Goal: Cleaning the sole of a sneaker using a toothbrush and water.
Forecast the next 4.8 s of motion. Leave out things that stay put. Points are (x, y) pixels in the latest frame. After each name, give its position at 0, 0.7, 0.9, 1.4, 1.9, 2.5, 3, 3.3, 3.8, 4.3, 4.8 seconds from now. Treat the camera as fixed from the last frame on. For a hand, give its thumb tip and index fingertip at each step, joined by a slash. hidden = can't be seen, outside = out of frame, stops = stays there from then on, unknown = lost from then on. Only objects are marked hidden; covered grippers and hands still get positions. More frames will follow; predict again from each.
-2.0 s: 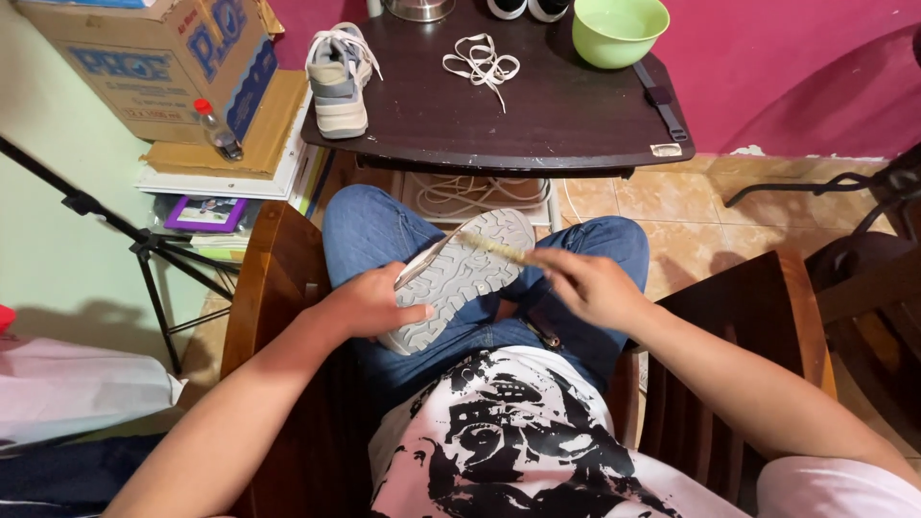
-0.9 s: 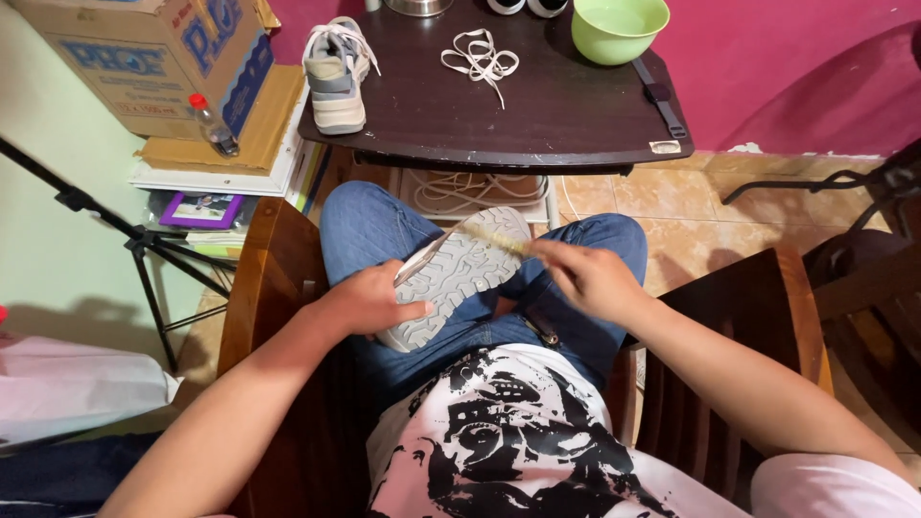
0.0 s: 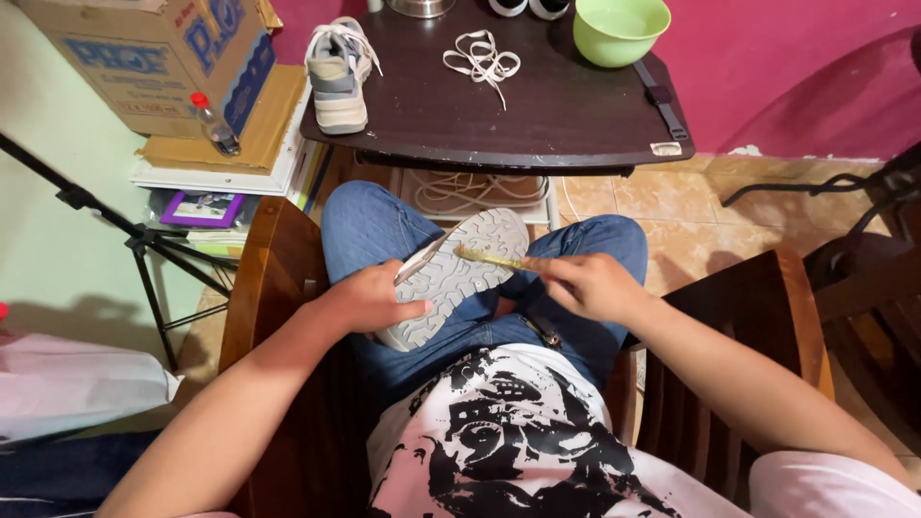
gray-soled sneaker: (452, 276) (449, 271) (447, 267) (444, 259) (465, 238) (449, 203) (447, 210) (447, 212) (445, 216) (437, 207) (448, 222)
yellow toothbrush: (502, 260) (501, 261) (511, 244) (516, 229) (527, 219) (507, 239) (521, 211) (530, 210) (527, 220) (538, 208) (510, 239)
left hand: (429, 309)/(403, 286) (424, 307)/(401, 286) (426, 303)/(401, 283) (422, 297)/(399, 281) (445, 298)/(413, 260) (447, 286)/(405, 240) (442, 284)/(408, 248) (442, 281)/(409, 251) (438, 278)/(403, 251) (432, 274)/(399, 250) (442, 282)/(401, 253)
right hand: (549, 279)/(529, 262) (545, 277)/(525, 261) (552, 270)/(533, 254) (546, 269)/(532, 249) (558, 265)/(550, 237) (559, 266)/(545, 243) (572, 251)/(556, 229) (564, 251)/(547, 231) (573, 248)/(556, 231) (577, 238)/(564, 219) (568, 260)/(547, 240)

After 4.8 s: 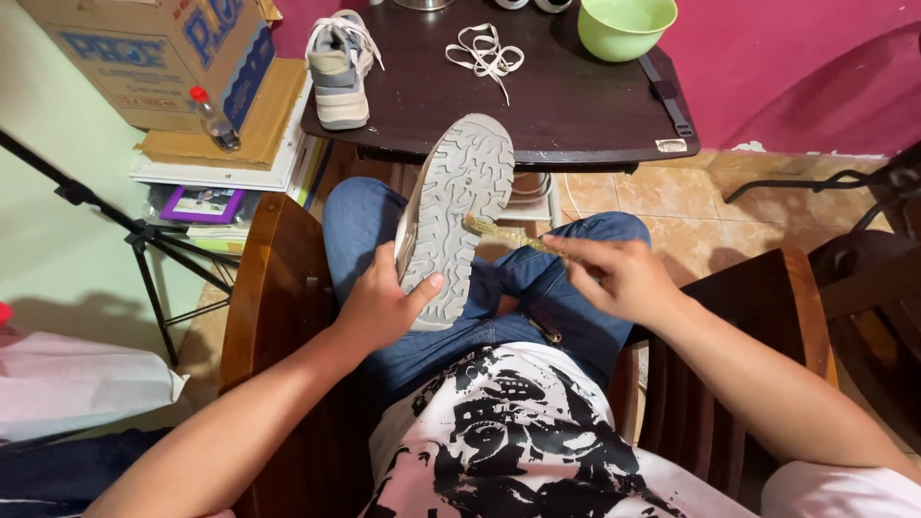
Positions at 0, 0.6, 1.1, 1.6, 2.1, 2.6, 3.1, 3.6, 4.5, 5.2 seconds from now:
gray-soled sneaker: (450, 220) (450, 222) (447, 219) (452, 221) (460, 230) stops
yellow toothbrush: (514, 237) (527, 223) (529, 225) (517, 231) (530, 228) (517, 231) (504, 245) (503, 258) (508, 239) (529, 226)
left hand: (445, 280)/(403, 251) (441, 276)/(403, 255) (440, 273)/(409, 257) (437, 273)/(408, 261) (448, 286)/(408, 256) (450, 285)/(417, 267) (447, 282)/(414, 264) stops
right hand: (572, 259)/(550, 239) (579, 254)/(559, 236) (574, 251)/(559, 234) (564, 258)/(548, 238) (573, 251)/(557, 235) (571, 256)/(552, 237) (559, 267)/(536, 248) (556, 274)/(535, 257) (556, 266)/(535, 246) (569, 255)/(550, 237)

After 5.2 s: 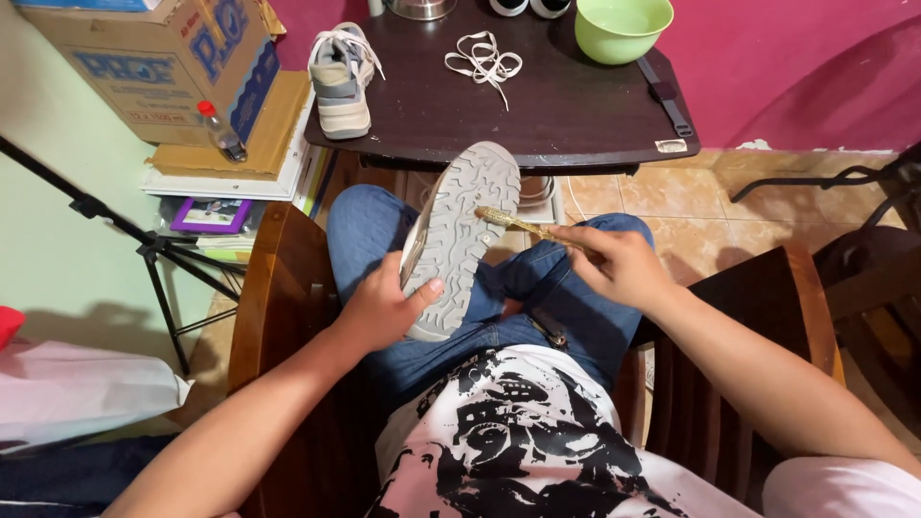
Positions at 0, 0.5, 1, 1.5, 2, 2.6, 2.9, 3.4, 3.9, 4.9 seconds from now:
gray-soled sneaker: (459, 239) (474, 258) (477, 267) (480, 273) (483, 281) (477, 258) (471, 249) (462, 225) (439, 193) (421, 188)
yellow toothbrush: (528, 227) (508, 244) (523, 243) (506, 254) (525, 246) (519, 225) (531, 212) (514, 242) (543, 219) (546, 229)
left hand: (445, 287)/(411, 269) (453, 300)/(420, 279) (456, 312)/(422, 281) (455, 317)/(421, 282) (457, 318)/(426, 284) (457, 304)/(424, 274) (451, 292)/(421, 270) (446, 283)/(419, 255) (432, 279)/(399, 238) (422, 286)/(390, 232)
right hand: (569, 256)/(550, 238) (561, 263)/(540, 246) (570, 261)/(551, 246) (561, 268)/(540, 254) (577, 258)/(557, 245) (570, 256)/(551, 234) (577, 250)/(556, 223) (564, 262)/(542, 244) (585, 246)/(569, 226) (582, 250)/(576, 245)

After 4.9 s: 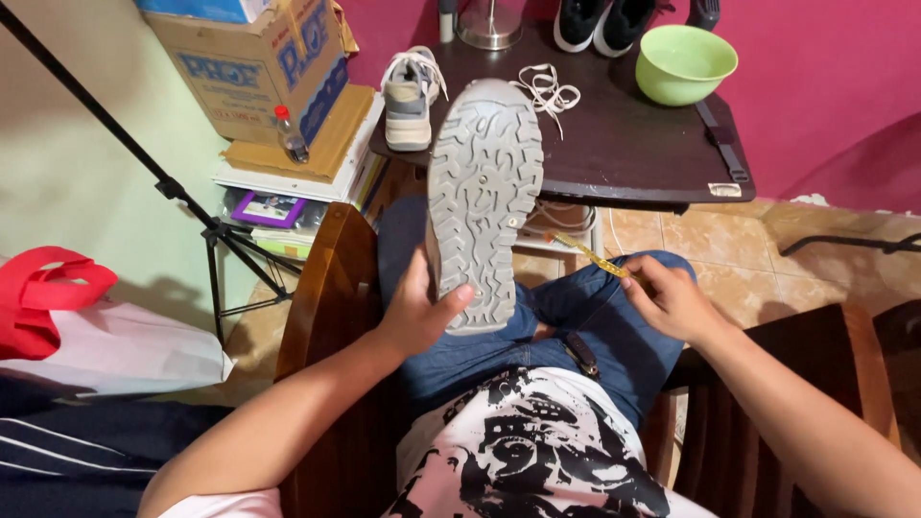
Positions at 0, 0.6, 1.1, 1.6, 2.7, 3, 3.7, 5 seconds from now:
gray-soled sneaker: (481, 204) (572, 158) (575, 253) (548, 246) stops
yellow toothbrush: (593, 258) (688, 81) (617, 230) (593, 253) (618, 257) (602, 245) (684, 197) (684, 57)
left hand: (470, 296)/(445, 242) (559, 233)/(503, 194) (572, 282)/(541, 271) (539, 269)/(516, 263) (535, 276)/(512, 264) (534, 276)/(511, 265) (536, 282)/(510, 272) (529, 274)/(519, 265)
right hand: (627, 282)/(622, 277) (668, 143)/(657, 151) (612, 266)/(599, 257) (607, 282)/(608, 266) (640, 276)/(635, 263) (630, 271)/(624, 259) (672, 239)/(681, 225) (712, 67)/(712, 63)

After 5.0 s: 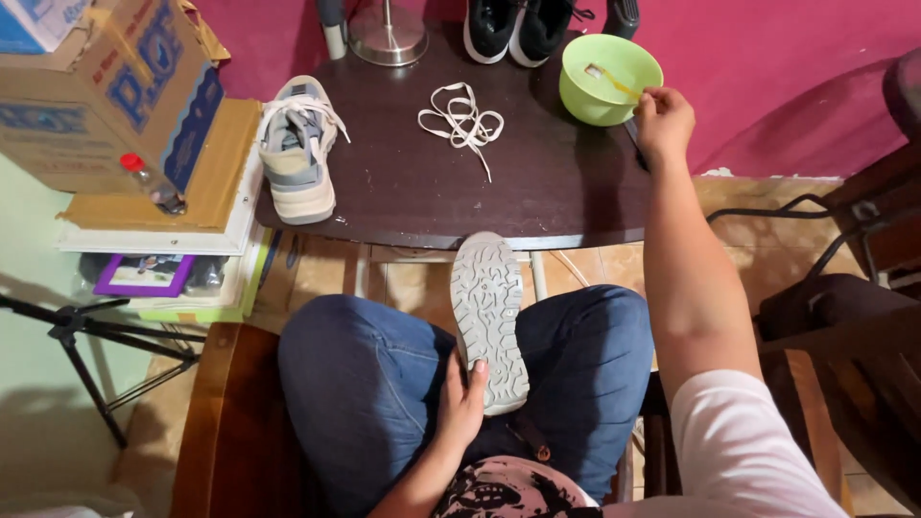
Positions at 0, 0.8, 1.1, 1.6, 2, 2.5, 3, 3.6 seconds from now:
gray-soled sneaker: (488, 321) (491, 317) (490, 320) (496, 313) (468, 309) (468, 317) stops
yellow toothbrush: (616, 82) (634, 103) (645, 99) (638, 109) (534, 274) (526, 333) (516, 328) (535, 319)
left hand: (481, 364)/(466, 342) (482, 361)/(469, 340) (480, 355)/(469, 341) (519, 370)/(476, 343) (477, 357)/(440, 332) (476, 371)/(436, 342) (480, 374)/(434, 342) (473, 378)/(435, 343)
right hand: (646, 94)/(645, 89) (659, 133)/(657, 112) (656, 140)/(656, 121) (653, 165)/(653, 140) (559, 320)/(555, 296) (563, 358)/(552, 344) (554, 341)/(551, 334) (567, 338)/(560, 330)

